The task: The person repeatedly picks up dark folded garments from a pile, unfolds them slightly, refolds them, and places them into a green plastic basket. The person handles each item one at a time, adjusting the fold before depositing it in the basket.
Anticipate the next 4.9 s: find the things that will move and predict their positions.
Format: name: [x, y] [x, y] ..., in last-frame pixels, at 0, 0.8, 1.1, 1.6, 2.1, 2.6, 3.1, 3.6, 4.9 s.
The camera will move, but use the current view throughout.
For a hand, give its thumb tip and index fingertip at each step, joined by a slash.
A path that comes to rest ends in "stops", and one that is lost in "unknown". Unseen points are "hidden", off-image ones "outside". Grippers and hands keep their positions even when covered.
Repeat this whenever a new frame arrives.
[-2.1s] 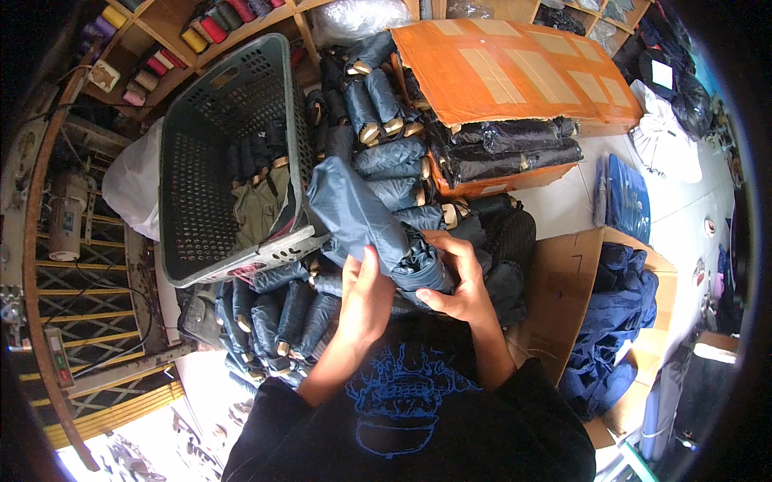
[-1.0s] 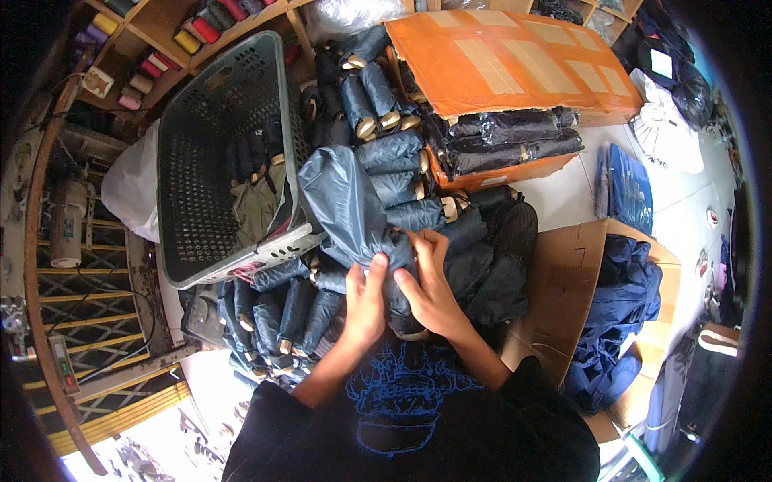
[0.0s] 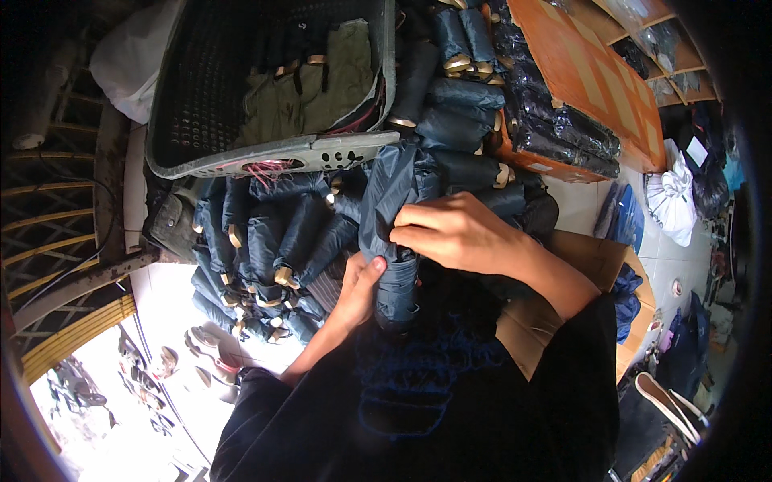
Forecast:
folded blue umbrella: [396, 283] [394, 277] [400, 246] [438, 218] [462, 231] [507, 212] [510, 193] [503, 195] [501, 213]
blue umbrella sleeve: [392, 193] [389, 194] [385, 188] [362, 153] [402, 131] [490, 125] [491, 121] [471, 115] [479, 120]
left hand: [377, 257]/[403, 256] [375, 255]/[386, 236] [371, 243]/[344, 218] [412, 215]/[414, 204] [438, 192]/[442, 180] [460, 175]/[467, 165] [472, 177]/[486, 162] [478, 174]/[478, 170] [465, 186]/[458, 163]
right hand: [416, 245]/[406, 237] [401, 272]/[410, 232] [386, 258]/[407, 210] [419, 231]/[434, 195] [457, 220]/[463, 176] [503, 214]/[518, 175] [496, 209]/[526, 173] [488, 210]/[520, 173] [482, 221]/[505, 185]

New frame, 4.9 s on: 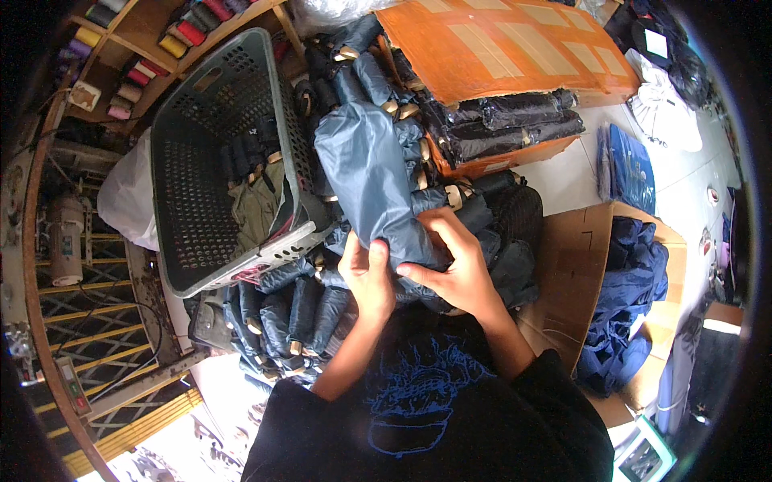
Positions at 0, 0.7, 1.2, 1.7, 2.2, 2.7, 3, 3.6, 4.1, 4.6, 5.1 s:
folded blue umbrella: [420, 251] [427, 287] [428, 288] [427, 285] [427, 290] [423, 289] [426, 299] [416, 300] [409, 299] [415, 291] [426, 269]
blue umbrella sleeve: [368, 178] [372, 194] [373, 195] [397, 188] [397, 199] [380, 191] [386, 196] [387, 196] [381, 201] [379, 195] [388, 186]
left hand: [377, 242]/[376, 219] [377, 254]/[371, 249] [382, 257]/[375, 241] [378, 242]/[380, 228] [374, 255]/[375, 240] [366, 255]/[371, 249] [374, 275]/[377, 255] [358, 261]/[356, 257] [373, 294]/[362, 271] [378, 269]/[368, 250] [373, 242]/[372, 224]
right hand: [403, 265]/[415, 224] [426, 240]/[402, 237] [435, 234]/[401, 245] [431, 237]/[404, 245] [420, 246]/[396, 246] [424, 241]/[397, 245] [421, 249]/[393, 249] [418, 251]/[389, 253] [409, 266]/[384, 251] [392, 280]/[392, 249] [411, 263]/[416, 233]

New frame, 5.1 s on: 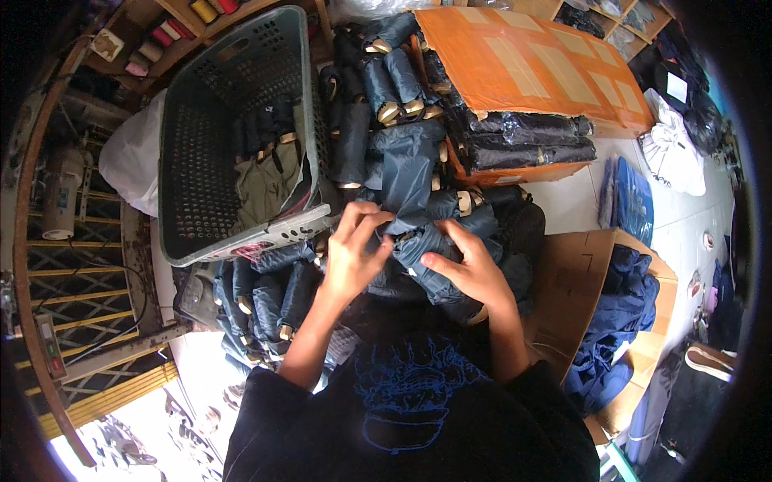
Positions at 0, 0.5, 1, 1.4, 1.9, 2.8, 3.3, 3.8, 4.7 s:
folded blue umbrella: [434, 268] [440, 247] [438, 234] [433, 242] [430, 258] [420, 261] [405, 240] [406, 242] [390, 260]
blue umbrella sleeve: [408, 181] [417, 182] [400, 165] [387, 185] [377, 195] [356, 196] [353, 153] [344, 182] [346, 209]
left hand: [384, 234]/[387, 216] [406, 238]/[396, 219] [413, 239]/[410, 233] [398, 241]/[398, 211] [407, 251]/[408, 226] [410, 258]/[402, 223] [382, 224]/[386, 185] [406, 228]/[406, 215] [415, 260]/[409, 234]
right hand: [421, 260]/[427, 231] [429, 243]/[443, 213] [422, 245]/[446, 209] [417, 257]/[438, 215] [407, 271]/[431, 224] [408, 277]/[411, 235] [413, 262]/[417, 231] [404, 257]/[415, 224] [395, 274]/[398, 252]

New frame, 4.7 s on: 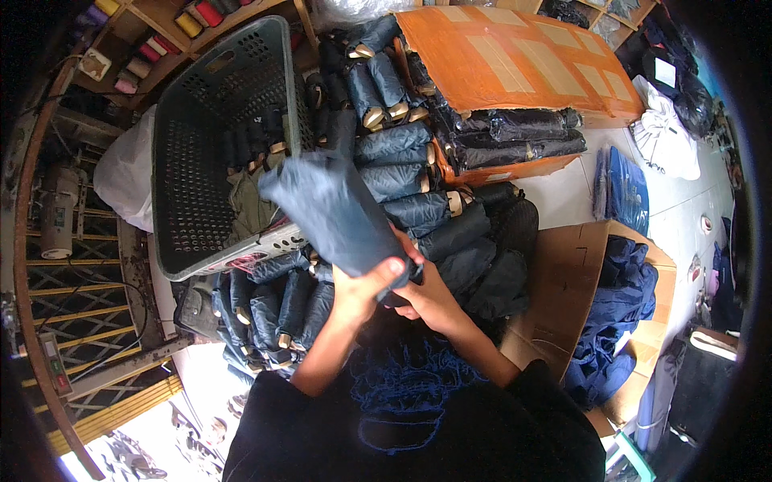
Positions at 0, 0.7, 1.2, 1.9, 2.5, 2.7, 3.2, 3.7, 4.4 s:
folded blue umbrella: [380, 265] [340, 284] hidden hidden hidden hidden hidden hidden hidden
blue umbrella sleeve: [334, 217] [280, 254] [258, 295] [293, 296] hidden hidden hidden hidden hidden
folded blue umbrella: [274, 128] [274, 128] [274, 128] [274, 128] [274, 128] [274, 128] [276, 124] [259, 137] [460, 206]
blue umbrella sleeve: [464, 263] [464, 263] [464, 263] [485, 256] [394, 226] [401, 233] [413, 169] [382, 194] [382, 194]
left hand: [402, 265]/[396, 238] [333, 288]/[325, 242] [327, 311]/[312, 284] [330, 344]/[315, 330] [391, 266]/[384, 248] [375, 250]/[370, 233] [293, 131]/[277, 128] [268, 137]/[263, 149] [402, 264]/[413, 250]
right hand: [385, 279]/[389, 257] [354, 301]/[360, 283] [329, 321]/[328, 265] [489, 228]/[498, 224] [400, 261]/[397, 246] [409, 244]/[420, 229] [436, 183]/[446, 187] [409, 209]/[415, 195] [499, 182]/[438, 181]

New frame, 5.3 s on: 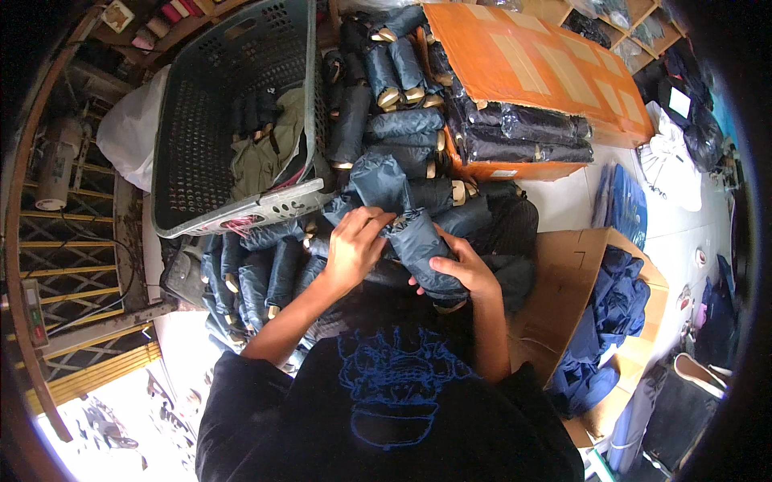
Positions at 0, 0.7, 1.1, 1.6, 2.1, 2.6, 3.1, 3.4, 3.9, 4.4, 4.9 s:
folded blue umbrella: [426, 255] [424, 241] [429, 240] [428, 240] [406, 240] [394, 244] [387, 244] [387, 243] [368, 255] [398, 224] [390, 225]
blue umbrella sleeve: [380, 184] [377, 204] [363, 208] [374, 201] [347, 183] [332, 168] [319, 160] [326, 148] [330, 155] [377, 155] [354, 136]
left hand: [384, 227]/[388, 218] [388, 222]/[386, 215] [407, 227]/[406, 221] [391, 242]/[401, 238] [359, 204]/[360, 186] [376, 208]/[383, 195] [363, 213]/[365, 167] [366, 198]/[379, 173] [331, 215]/[378, 186] [410, 209]/[408, 197] [372, 207]/[362, 165]
right hand: [431, 265]/[413, 232] [426, 268]/[428, 212] [440, 265]/[433, 207] [434, 265]/[437, 209] [404, 263]/[414, 214] [419, 242]/[393, 237] [398, 239]/[387, 213] [392, 249]/[384, 218] [443, 241]/[371, 229] [387, 248]/[400, 204] [397, 260]/[393, 223]

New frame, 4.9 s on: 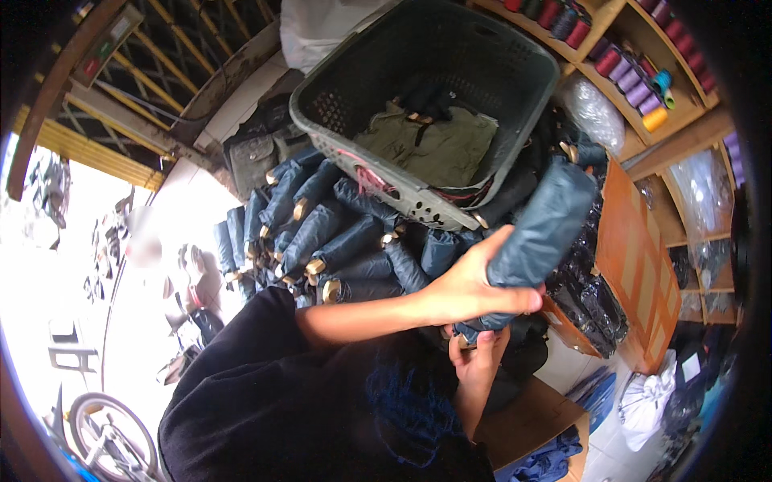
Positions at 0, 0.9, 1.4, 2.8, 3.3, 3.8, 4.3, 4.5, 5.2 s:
blue umbrella sleeve: [540, 229] [417, 225] [320, 197] hidden hidden hidden hidden hidden hidden
folded blue umbrella: [440, 100] [440, 100] [440, 100] [440, 100] [440, 102] [432, 108] [515, 278] [507, 332] [517, 324]
blue umbrella sleeve: hidden hidden [486, 378] [525, 294] [526, 253] [516, 244] stops
left hand: [538, 300]/[540, 259] [418, 278]/[411, 234] [324, 232]/[329, 204] [476, 302]/[523, 268] [452, 114]/[438, 100] [444, 104]/[428, 105] [519, 155]/[506, 149] [472, 260]/[484, 242] [486, 346]/[510, 313]
right hand: [488, 331]/[489, 296] [408, 301]/[425, 268] [458, 367]/[488, 347] [506, 305]/[512, 310] [500, 287]/[514, 286] [497, 285]/[516, 272] [554, 306]/[534, 231] [546, 337]/[527, 293] [516, 343]/[516, 302]

